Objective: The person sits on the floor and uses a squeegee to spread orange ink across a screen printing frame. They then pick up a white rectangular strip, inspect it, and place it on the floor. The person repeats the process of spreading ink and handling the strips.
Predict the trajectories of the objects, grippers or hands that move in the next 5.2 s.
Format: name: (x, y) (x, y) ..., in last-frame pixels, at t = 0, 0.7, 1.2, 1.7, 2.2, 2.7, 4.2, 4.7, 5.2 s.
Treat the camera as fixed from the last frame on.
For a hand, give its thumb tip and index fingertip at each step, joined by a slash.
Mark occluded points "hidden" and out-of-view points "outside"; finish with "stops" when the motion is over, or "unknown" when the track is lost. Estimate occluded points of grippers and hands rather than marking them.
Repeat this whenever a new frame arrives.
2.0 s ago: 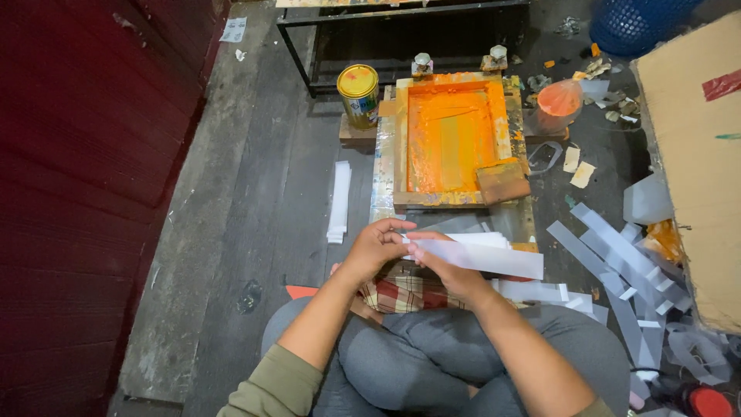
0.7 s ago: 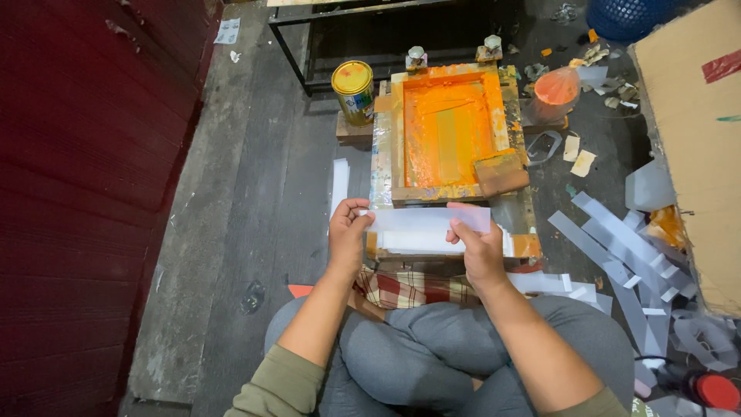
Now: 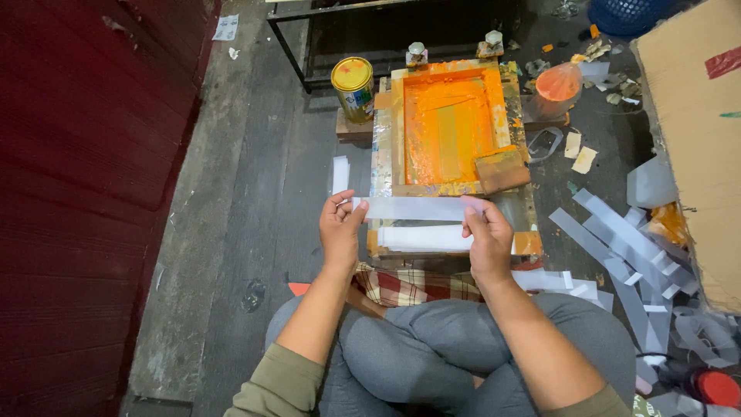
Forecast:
translucent white strip: (417, 208) (406, 203) (386, 223) (384, 220) (417, 209) (429, 201) (470, 228) (489, 231) (450, 231)
left hand: (364, 204)/(351, 194) (371, 209)/(375, 202) (412, 233)/(412, 225) (406, 221)/(406, 212) (388, 210)/(385, 205) (372, 204)/(370, 197) (407, 232)/(406, 215) (419, 247)/(424, 228) (380, 205)/(388, 219)
right hand: (470, 209)/(465, 200) (464, 215)/(460, 198) (431, 233)/(428, 212) (436, 229)/(432, 210) (479, 210)/(476, 197) (486, 209)/(485, 196) (435, 229)/(433, 208) (427, 233)/(422, 220) (439, 227)/(434, 212)

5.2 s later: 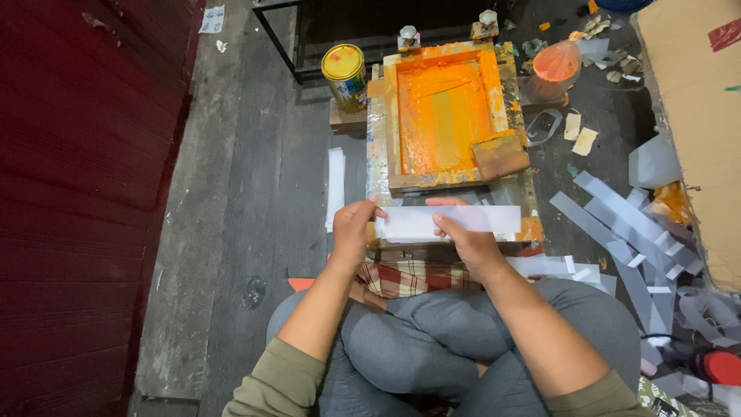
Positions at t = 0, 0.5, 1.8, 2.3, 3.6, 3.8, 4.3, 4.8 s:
translucent white strip: (448, 220) (408, 213) (371, 215) (380, 207) (430, 201) (435, 200) (424, 210) (426, 237)
left hand: (376, 196)/(384, 210) (340, 194)/(348, 213) (410, 222)/(414, 201) (391, 205)/(388, 193) (375, 208)/(369, 200) (381, 225)/(375, 213) (412, 268)/(415, 245) (412, 271)/(416, 241)
right hand: (437, 216)/(431, 202) (441, 211)/(437, 196) (430, 221)/(422, 205) (439, 215)/(432, 204) (453, 205)/(457, 205) (460, 200)/(463, 202) (424, 186)/(428, 183) (465, 190)/(460, 135)

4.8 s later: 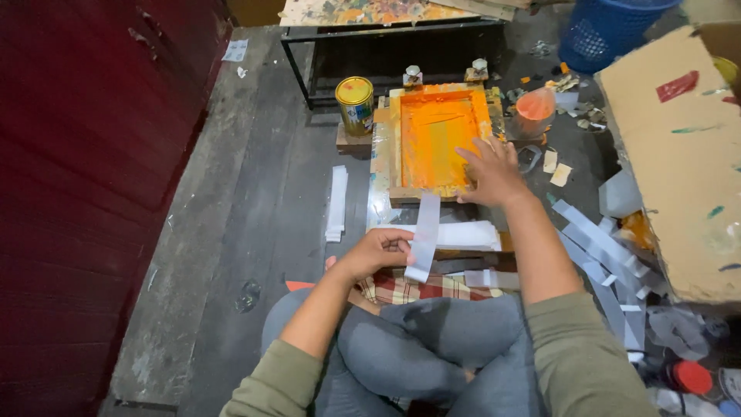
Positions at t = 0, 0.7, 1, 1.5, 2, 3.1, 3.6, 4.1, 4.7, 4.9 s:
translucent white strip: (425, 236) (433, 237) (451, 181) (439, 168) (441, 169) (441, 199) stops
wooden squeegee: (486, 176) (486, 176) (499, 113) (498, 103) (499, 107) (481, 188) (458, 133) (453, 160) (450, 148) (452, 146)
orange-inked screen printing frame: (440, 141) (443, 132) (444, 102) (442, 101) (445, 101) (441, 139) stops
left hand: (413, 261)/(417, 237) (423, 245)/(431, 229) (441, 193)/(442, 178) (456, 208)/(450, 188) (456, 209)/(444, 193) (410, 213)/(401, 194) (415, 196)/(403, 178) (413, 201)/(402, 181) (413, 197)/(399, 182) (412, 189)/(400, 174)
right hand: (460, 199)/(457, 151) (469, 188)/(466, 150) (472, 131)/(487, 101) (473, 125)/(488, 93) (472, 129)/(489, 97) (465, 203)/(459, 175) (458, 134)/(446, 118) (450, 161)/(437, 151) (450, 146)/(440, 138) (446, 150)/(439, 133)

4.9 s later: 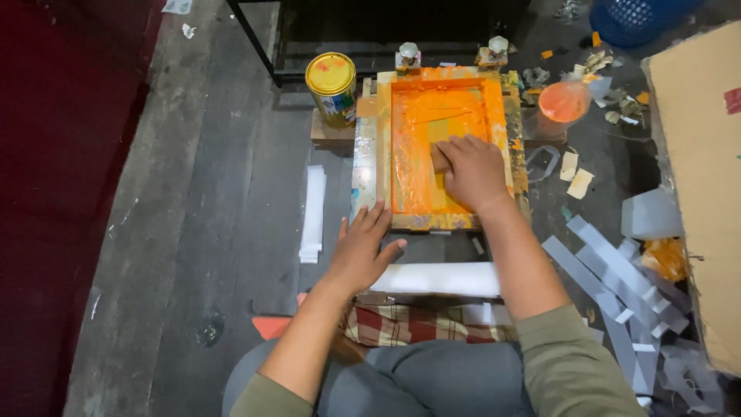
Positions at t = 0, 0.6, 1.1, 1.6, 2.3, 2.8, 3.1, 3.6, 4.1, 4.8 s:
wooden squeegee: (455, 156) (456, 205) (456, 156) (456, 214) (447, 164) (452, 217) (453, 194) (449, 170) (452, 216) (449, 199)
left hand: (404, 241)/(389, 212) (399, 263)/(383, 234) (403, 243)/(388, 213) (401, 255)/(387, 224) (403, 245)/(388, 213) (402, 266)/(385, 233) (403, 261)/(385, 229) (406, 225)/(392, 197) (394, 268)/(382, 240) (400, 234)/(387, 206)
right hand: (449, 171)/(440, 147) (452, 218)/(439, 204) (453, 166)/(444, 146) (454, 230)/(433, 209) (445, 175)/(436, 157) (460, 228)/(437, 209) (463, 200)/(447, 189) (456, 185)/(439, 163) (459, 225)/(440, 204) (457, 210)/(437, 188)

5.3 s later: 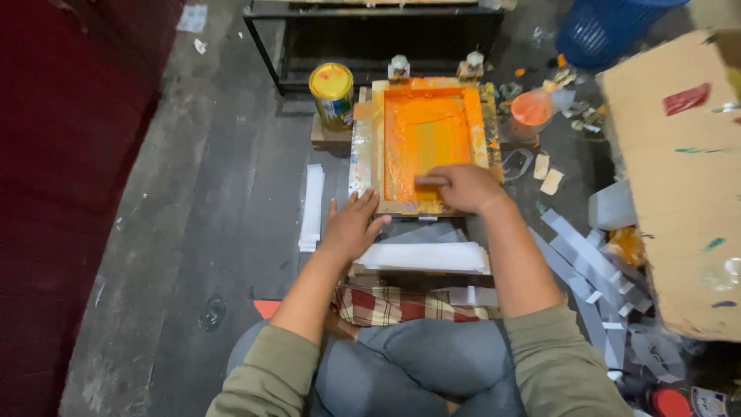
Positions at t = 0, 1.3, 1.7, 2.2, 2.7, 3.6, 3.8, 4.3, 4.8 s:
translucent white strip: (427, 219) (427, 219) (427, 219) (427, 219) (427, 219) (427, 219) (434, 202) (432, 200) (403, 225)
wooden squeegee: (439, 181) (438, 154) (442, 192) (493, 195) (483, 192) (497, 162) (501, 159) (502, 160) (494, 178)
orange-inked screen printing frame: (430, 147) (430, 147) (430, 147) (430, 147) (430, 147) (434, 131) (436, 129) (442, 130) (441, 140)
left hand: (388, 217)/(377, 196) (393, 188)/(379, 170) (388, 211)/(378, 192) (377, 237)/(367, 215) (407, 239)/(389, 213) (411, 246)/(411, 236) (437, 234)/(439, 217) (425, 227)/(427, 228) (368, 240)/(382, 233)
right hand: (446, 187)/(429, 174) (443, 161)/(426, 147) (447, 197)/(428, 186) (499, 214)/(482, 185) (489, 210)/(473, 182) (470, 192)/(490, 165) (471, 189)/(497, 159) (473, 190)/(500, 158) (468, 207)/(486, 169)

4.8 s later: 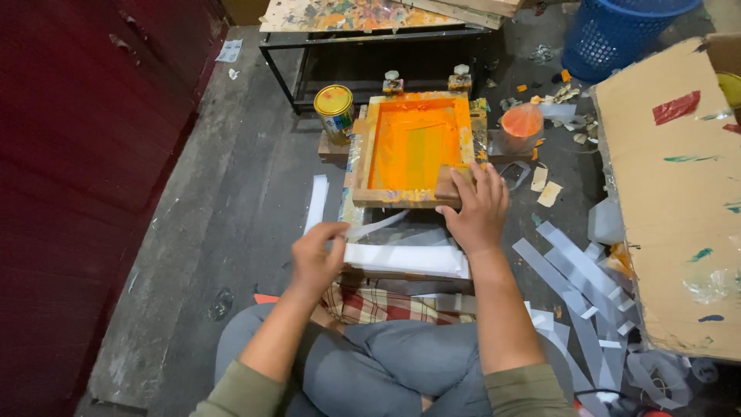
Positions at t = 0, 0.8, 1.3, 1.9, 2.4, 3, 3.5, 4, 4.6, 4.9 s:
translucent white strip: (379, 225) (405, 226) (424, 241) (410, 228) (380, 215) (375, 212) (374, 212) (352, 225) (353, 228) (374, 220)
wooden squeegee: (461, 182) (450, 193) stops
left hand: (337, 234)/(348, 227) (347, 227)/(354, 219) (375, 242)/(374, 239) (347, 229)/(346, 231) (322, 210)/(326, 212) (319, 207)/(322, 209) (317, 207)/(319, 208) (362, 226)/(370, 211) (366, 228)/(371, 224) (351, 219)/(355, 212)
right hand: (440, 210)/(453, 173) (372, 239)/(376, 225) (378, 241)/(372, 235) (403, 234)/(403, 243) (419, 217)/(414, 217) (422, 215)/(421, 207) (423, 215)/(423, 207) (406, 226)/(405, 215) (402, 226)/(401, 218) (420, 221)/(422, 209)

